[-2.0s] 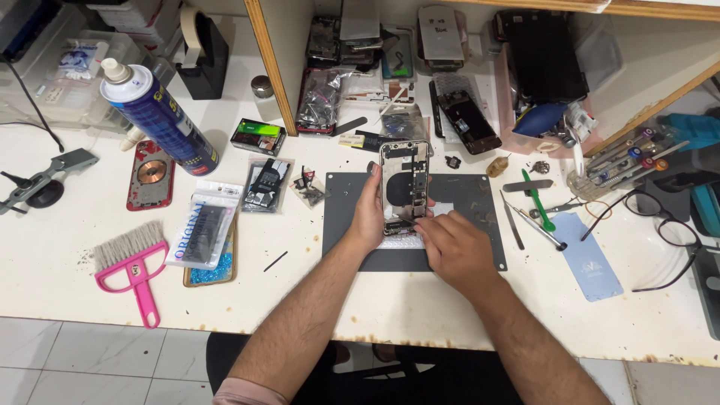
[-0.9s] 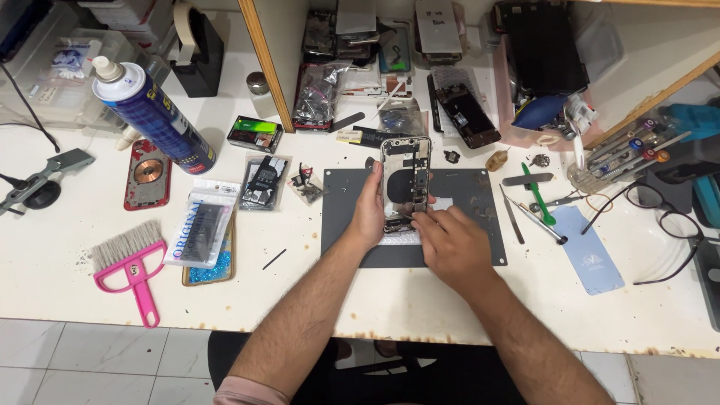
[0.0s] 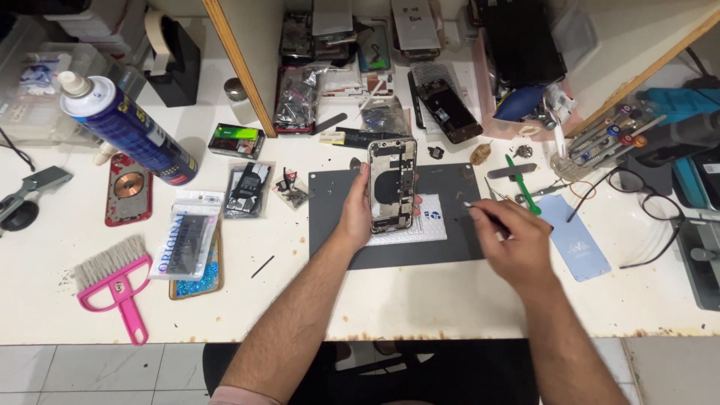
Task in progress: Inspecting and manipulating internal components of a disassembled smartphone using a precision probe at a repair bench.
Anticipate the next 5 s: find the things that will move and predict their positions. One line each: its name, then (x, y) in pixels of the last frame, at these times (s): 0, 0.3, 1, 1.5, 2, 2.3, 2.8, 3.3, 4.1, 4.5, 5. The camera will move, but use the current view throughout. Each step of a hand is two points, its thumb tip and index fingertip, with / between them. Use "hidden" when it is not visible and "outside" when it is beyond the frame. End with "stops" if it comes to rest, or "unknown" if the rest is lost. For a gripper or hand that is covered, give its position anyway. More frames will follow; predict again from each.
thin black precision probe: (488, 217) (538, 229) (539, 242) (541, 240) (540, 235) (543, 228) (440, 205) (412, 207) stops
left hand: (365, 163)/(412, 172) (364, 166)/(414, 177) (361, 163)/(411, 175) (362, 164)/(413, 175) (362, 165)/(413, 175) (362, 165)/(412, 175) (363, 171)/(406, 175) (356, 164)/(387, 165) (360, 161)/(395, 168) (360, 163)/(400, 168) (356, 162)/(384, 170)
right hand: (473, 209)/(473, 205) (532, 224)/(530, 220) (522, 243)/(519, 237) (541, 243)/(522, 236) (524, 236)/(522, 236) (535, 235)/(527, 226) (440, 209)/(432, 196) (406, 214)/(396, 208) stops

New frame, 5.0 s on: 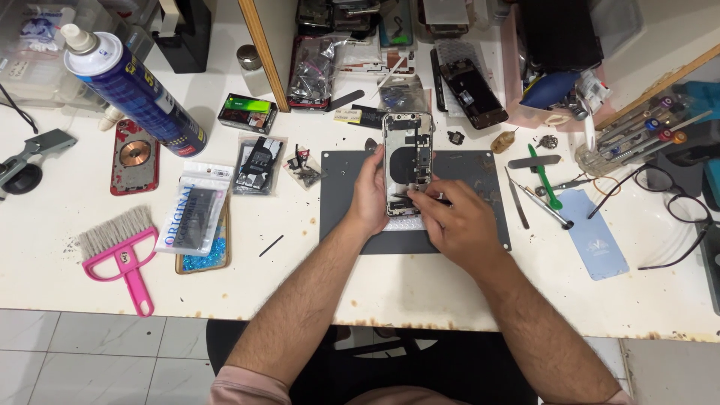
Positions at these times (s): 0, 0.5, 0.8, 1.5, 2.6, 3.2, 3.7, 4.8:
thin black precision probe: (433, 198) (419, 201) (426, 206) (421, 205) (428, 207) (441, 201) (453, 192) (481, 190)
left hand: (375, 144)/(403, 153) (383, 149)/(400, 145) (385, 152)/(394, 144) (390, 158)/(396, 149) (379, 156)/(396, 149) (389, 161)/(401, 152) (380, 158)/(391, 149) (389, 158)/(432, 156)
right hand: (421, 201)/(411, 195) (424, 202)/(415, 196) (427, 204)/(422, 198) (426, 205)/(423, 202) (424, 206)/(422, 202) (428, 200)/(428, 191) (448, 192)/(442, 185) (466, 176)/(458, 169)

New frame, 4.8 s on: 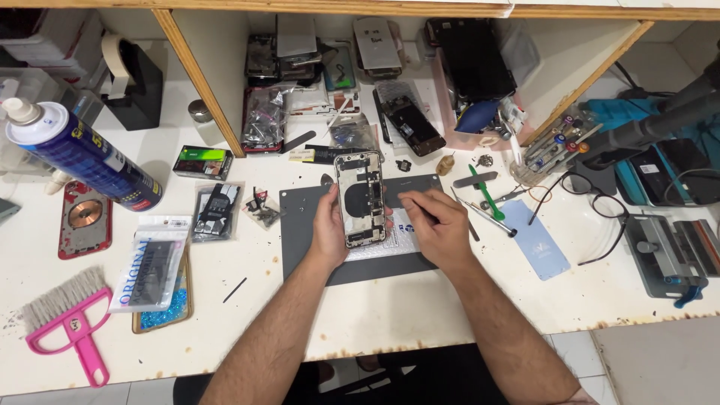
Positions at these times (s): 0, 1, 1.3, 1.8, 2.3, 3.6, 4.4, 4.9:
thin black precision probe: (423, 210) (490, 243) (489, 245) (490, 227) (490, 218) (386, 213) stops
left hand: (336, 190)/(376, 185) (330, 187)/(378, 186) (325, 185)/(377, 185) (326, 188)/(375, 184) (324, 185)/(376, 184) (333, 183)/(360, 182) stops
right hand: (408, 199)/(400, 194) (481, 241)/(476, 235) (484, 245)/(483, 244) (483, 229)/(477, 220) (479, 223)/(481, 211) (380, 219)/(363, 209) (383, 220)/(365, 215) (383, 222)/(362, 216)

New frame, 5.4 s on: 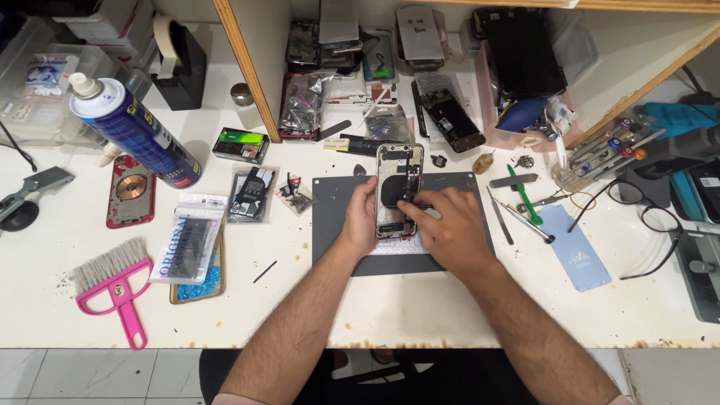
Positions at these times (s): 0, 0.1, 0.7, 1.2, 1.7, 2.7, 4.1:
thin black precision probe: (425, 208) (427, 207) (422, 209) (409, 213) (406, 214) stops

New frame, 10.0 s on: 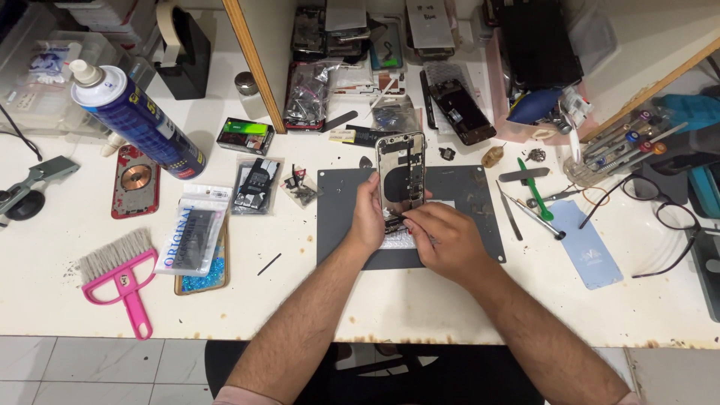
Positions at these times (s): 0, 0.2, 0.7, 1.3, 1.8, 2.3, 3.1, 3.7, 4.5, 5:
thin black precision probe: (405, 217) (404, 219) (405, 217) (406, 214) (416, 222) (436, 209) (507, 231) (574, 251) (564, 255) (556, 257)
left hand: (366, 178)/(385, 175) (364, 180)/(383, 177) (361, 181)/(380, 179) (364, 180)/(382, 176) (370, 173)/(410, 169) (366, 172)/(385, 166) (373, 168)/(418, 177) stops
right hand: (409, 219)/(403, 217) (409, 221)/(404, 219) (415, 210)/(407, 207) (412, 216)/(406, 211) (408, 219)/(403, 216) (423, 203)/(418, 195) (489, 214)/(484, 211) (567, 246)/(557, 245) (550, 255)/(542, 242) (545, 259)/(538, 248)

